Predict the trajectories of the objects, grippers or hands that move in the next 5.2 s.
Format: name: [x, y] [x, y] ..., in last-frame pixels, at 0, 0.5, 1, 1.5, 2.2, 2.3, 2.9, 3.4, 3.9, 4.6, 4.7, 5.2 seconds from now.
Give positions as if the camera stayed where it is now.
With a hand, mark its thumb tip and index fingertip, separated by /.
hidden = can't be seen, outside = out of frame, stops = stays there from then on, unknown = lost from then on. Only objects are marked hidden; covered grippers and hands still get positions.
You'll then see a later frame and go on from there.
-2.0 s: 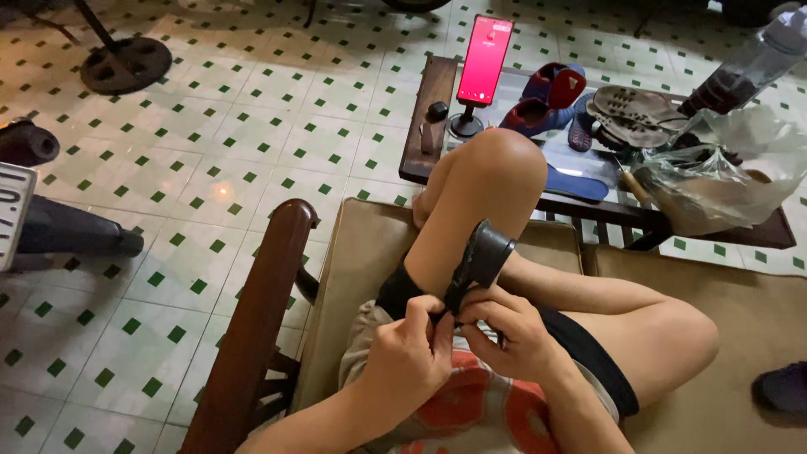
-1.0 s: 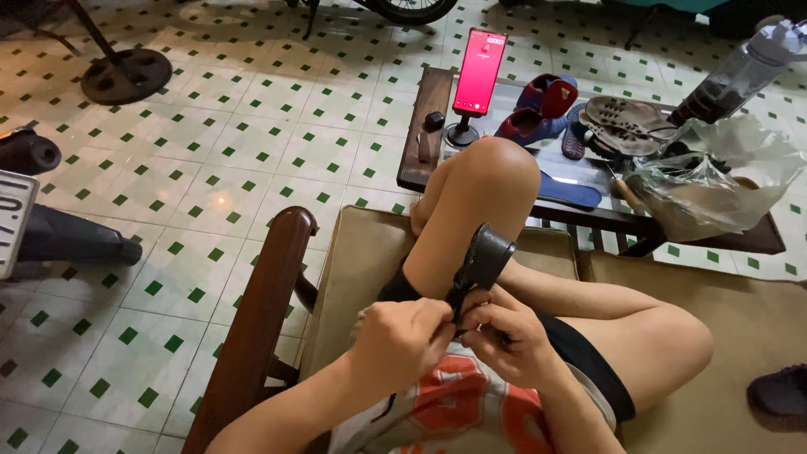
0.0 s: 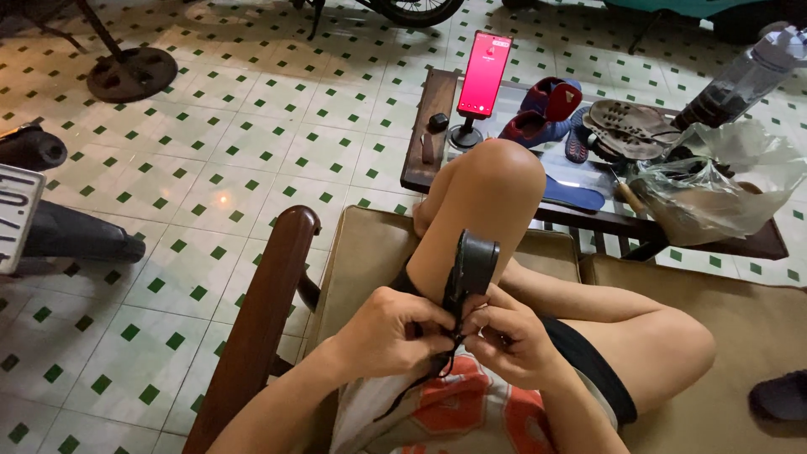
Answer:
black leather lace-up shoe: [464, 290] [462, 304] [462, 302] [464, 292] [463, 292] [460, 291] [466, 287] [470, 291] [473, 296] [475, 300] stops
left hand: [449, 342]/[455, 331] [450, 346]/[446, 346] [457, 347]/[453, 347] [449, 335]/[453, 331] [465, 332]/[467, 330] [459, 333]/[460, 328] [462, 332]/[458, 321] [447, 310]/[448, 301] [458, 324]/[453, 321] [453, 325]/[450, 322] [454, 322]/[451, 322] [465, 330]/[463, 331]
right hand: [466, 335]/[467, 338] [468, 341]/[471, 346] [467, 339]/[471, 343] [476, 339]/[476, 346] [480, 336]/[480, 346] [480, 335]/[480, 341] [476, 326]/[478, 334] [475, 329]/[480, 335] [474, 333]/[480, 341] stops

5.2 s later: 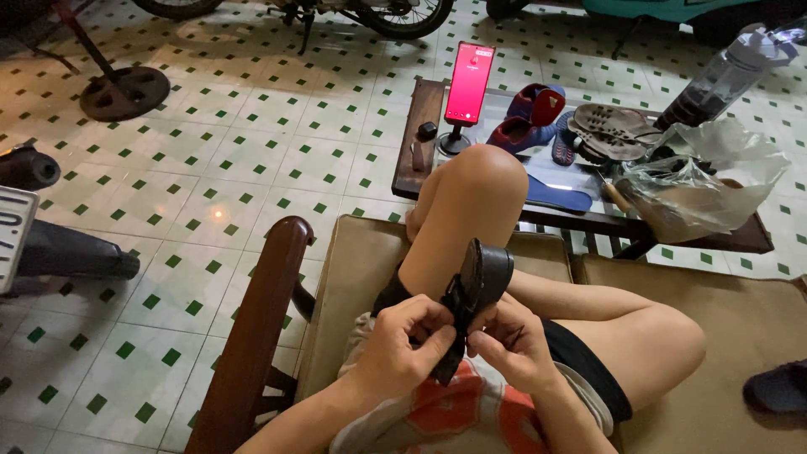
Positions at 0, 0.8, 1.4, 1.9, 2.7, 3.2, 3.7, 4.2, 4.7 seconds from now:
left hand: [452, 329]/[451, 331] [451, 316]/[445, 314] [441, 299]/[448, 295] [456, 311]/[451, 311] [446, 307]/[440, 297] [441, 329]/[428, 330] [390, 432]/[384, 435] [454, 315]/[433, 337] [459, 340]/[451, 355]
right hand: [470, 333]/[473, 340] [462, 308]/[457, 247] [462, 285]/[462, 252] [464, 281]/[460, 254] [466, 279]/[464, 249] [468, 284]/[472, 256] [471, 279]/[470, 262] [469, 294]/[476, 259] [471, 290]/[476, 259]

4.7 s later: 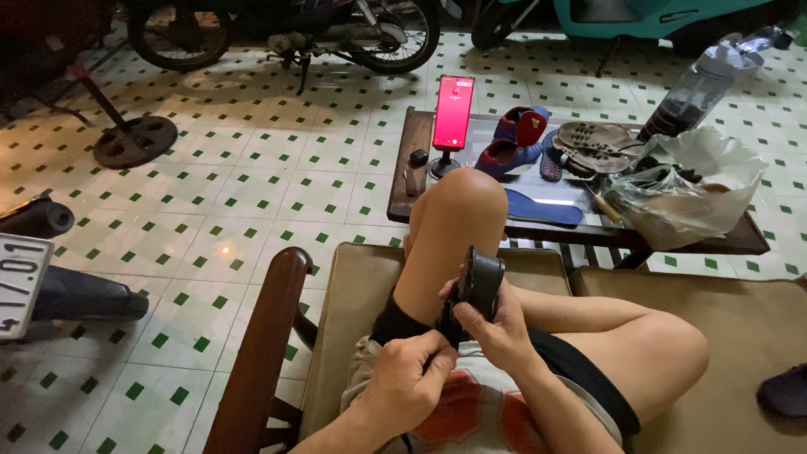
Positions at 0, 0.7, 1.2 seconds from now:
left hand: [449, 354]/[442, 370] [441, 353]/[422, 374] [437, 356]/[421, 376]
right hand: [457, 305]/[462, 275] [452, 330]/[451, 272] [454, 330]/[444, 275]

